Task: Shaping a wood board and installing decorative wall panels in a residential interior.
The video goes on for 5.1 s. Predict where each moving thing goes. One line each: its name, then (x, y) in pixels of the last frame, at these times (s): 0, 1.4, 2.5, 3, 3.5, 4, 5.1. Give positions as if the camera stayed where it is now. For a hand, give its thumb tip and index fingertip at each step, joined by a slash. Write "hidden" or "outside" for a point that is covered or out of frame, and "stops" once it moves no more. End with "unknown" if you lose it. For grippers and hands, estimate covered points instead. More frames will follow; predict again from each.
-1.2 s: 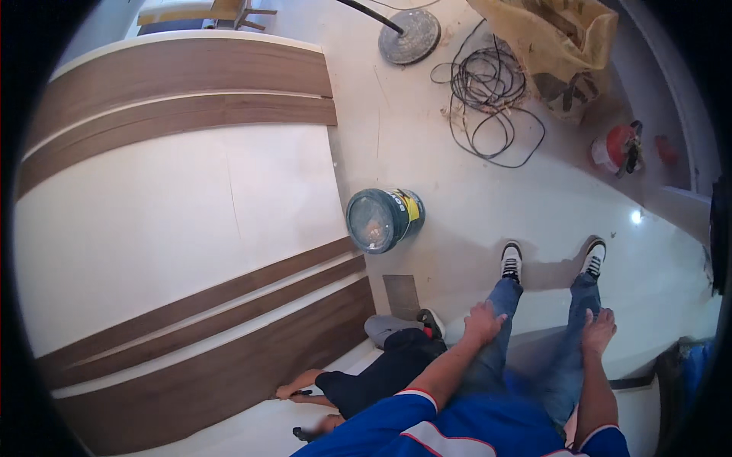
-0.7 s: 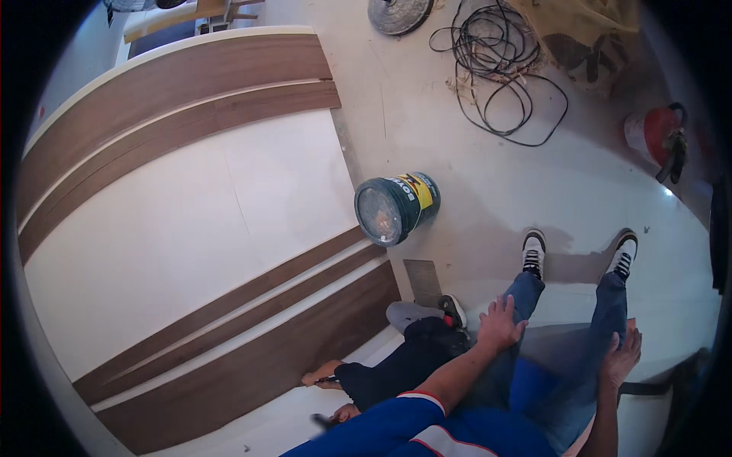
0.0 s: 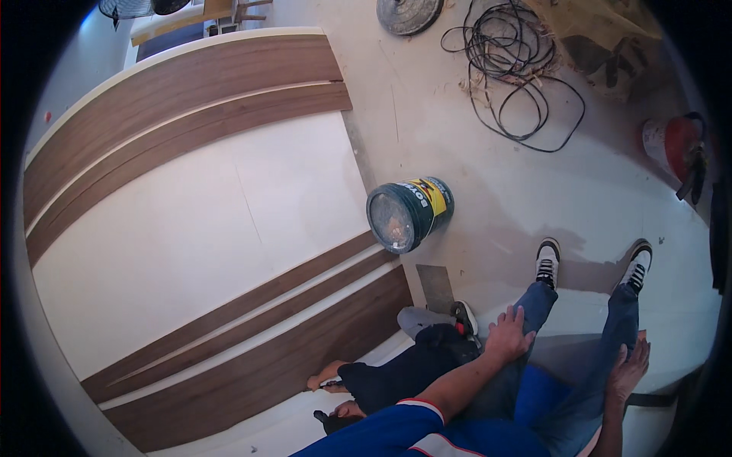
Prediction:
left hand: (531, 330)/(517, 304) (531, 346)/(518, 324) stops

